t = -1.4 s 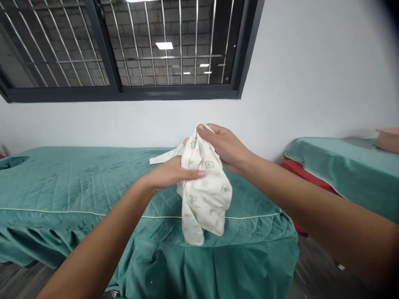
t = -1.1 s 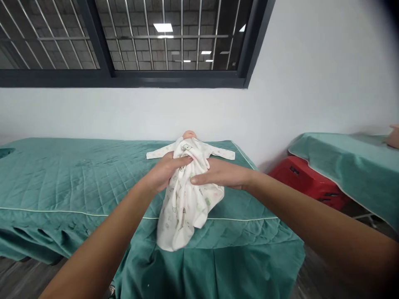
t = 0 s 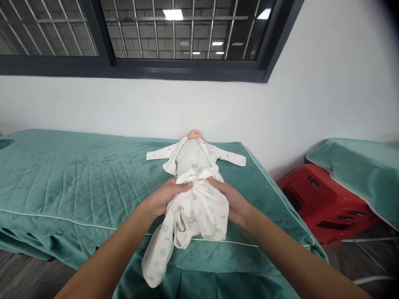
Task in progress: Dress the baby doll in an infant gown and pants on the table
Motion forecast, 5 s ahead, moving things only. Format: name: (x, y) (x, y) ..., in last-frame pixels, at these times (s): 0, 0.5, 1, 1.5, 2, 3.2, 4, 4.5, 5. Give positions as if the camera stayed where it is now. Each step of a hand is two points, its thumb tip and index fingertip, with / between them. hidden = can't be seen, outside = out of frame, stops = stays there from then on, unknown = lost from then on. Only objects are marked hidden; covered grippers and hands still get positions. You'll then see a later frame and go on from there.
white printed baby pants: (190, 216) (189, 232) (190, 220) (192, 196) (189, 194) (186, 194) (189, 191) (193, 187) (193, 189)
left hand: (195, 187)/(199, 186) (209, 207)/(208, 209) (207, 193)/(211, 191) (209, 163)/(205, 167) (193, 163)/(192, 164) (185, 159)/(184, 165) (185, 161)/(186, 164) (189, 167)/(189, 164) (186, 167)/(187, 164)
right hand: (207, 179)/(196, 180) (203, 204)/(198, 203) (217, 193)/(215, 187) (215, 170)/(213, 164) (199, 169)/(199, 163) (186, 171)/(189, 174) (187, 172)/(185, 170) (190, 164)/(188, 163) (187, 170)/(186, 170)

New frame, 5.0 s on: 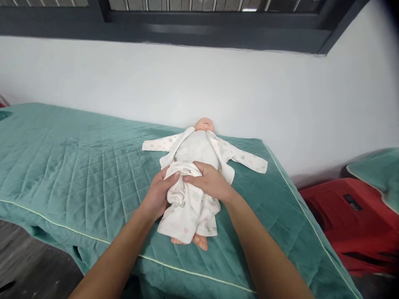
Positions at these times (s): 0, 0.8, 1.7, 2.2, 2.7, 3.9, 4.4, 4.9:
white printed baby pants: (189, 203) (192, 231) (193, 219) (190, 211) (192, 203) (193, 199) stops
left hand: (182, 173)/(186, 167) (172, 244)/(166, 237) (167, 194)/(167, 194) (172, 170)/(173, 167) (174, 162)/(178, 159) (163, 150)/(165, 151) (168, 144)/(169, 149) (162, 142)/(162, 143)
right hand: (183, 177)/(183, 174) (187, 201)/(189, 200) (183, 197)/(188, 194) (186, 194)/(185, 185) (190, 174)/(187, 171) (222, 150)/(221, 154) (226, 153)/(232, 153) (239, 156)/(242, 154)

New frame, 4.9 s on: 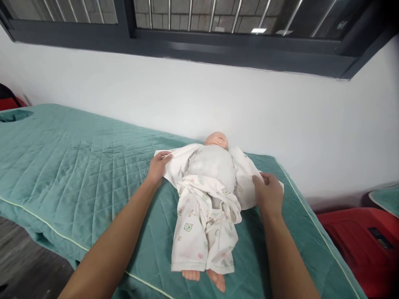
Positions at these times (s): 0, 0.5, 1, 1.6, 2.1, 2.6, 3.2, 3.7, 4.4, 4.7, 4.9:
left hand: (174, 155)/(174, 155) (164, 160)/(163, 155) (199, 186)/(199, 184) (200, 190)/(196, 187) (192, 166)/(185, 167) (192, 169)/(187, 170) (190, 182)/(191, 179) (188, 178)/(192, 178) (192, 175)/(199, 173) (191, 174)/(197, 177) (191, 174)/(196, 178)
right hand: (255, 177)/(257, 174) (249, 181)/(246, 175) (211, 200)/(215, 202) (211, 200)/(210, 195) (230, 180)/(230, 180) (235, 180)/(238, 175) (230, 187)/(233, 185) (229, 191)/(230, 187) (228, 184)/(223, 175) (228, 183)/(224, 177) (228, 182)/(224, 178)

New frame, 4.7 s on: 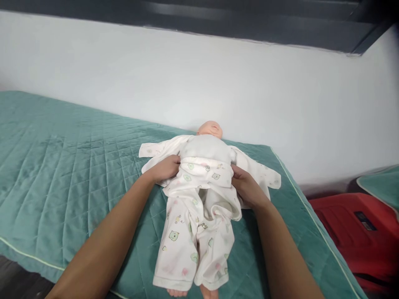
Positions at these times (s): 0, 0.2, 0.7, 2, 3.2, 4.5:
white printed baby pants: (198, 219) (198, 220) (198, 219) (200, 208) (200, 208) (203, 206)
left hand: (181, 169)/(189, 172) (182, 169)/(188, 173) (177, 162)/(182, 164) (195, 142)/(191, 146) (180, 160)/(181, 162) (191, 157)/(192, 160)
right hand: (223, 178)/(219, 171) (224, 177)/(219, 172) (227, 174)/(224, 173) (218, 152)/(224, 157) (226, 174)/(224, 169) (221, 169)/(218, 157)

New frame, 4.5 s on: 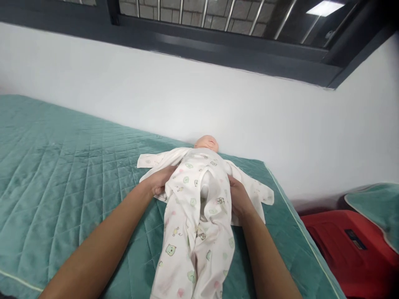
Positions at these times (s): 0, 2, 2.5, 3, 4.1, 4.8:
right hand: (217, 184)/(213, 171) (218, 182)/(215, 174) (218, 182)/(215, 174) (225, 178)/(222, 175) (214, 170)/(216, 175) (214, 158)/(216, 164)

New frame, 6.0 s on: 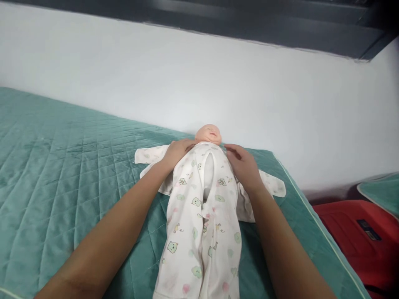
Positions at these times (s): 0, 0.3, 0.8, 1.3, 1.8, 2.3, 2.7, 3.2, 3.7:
white printed baby pants: (203, 216) (201, 219) (197, 231) (200, 228) (204, 256) (206, 237) (207, 243) (207, 259) (203, 216)
left hand: (196, 148)/(202, 146) (193, 146)/(198, 146) (160, 197)/(167, 192) outside/(168, 292) outside outside outside (179, 278)/(186, 271) (189, 149)/(190, 151)
right hand: (227, 152)/(222, 146) (214, 171)/(198, 173) (213, 207)/(198, 208) outside outside outside outside outside (223, 149)/(222, 148)

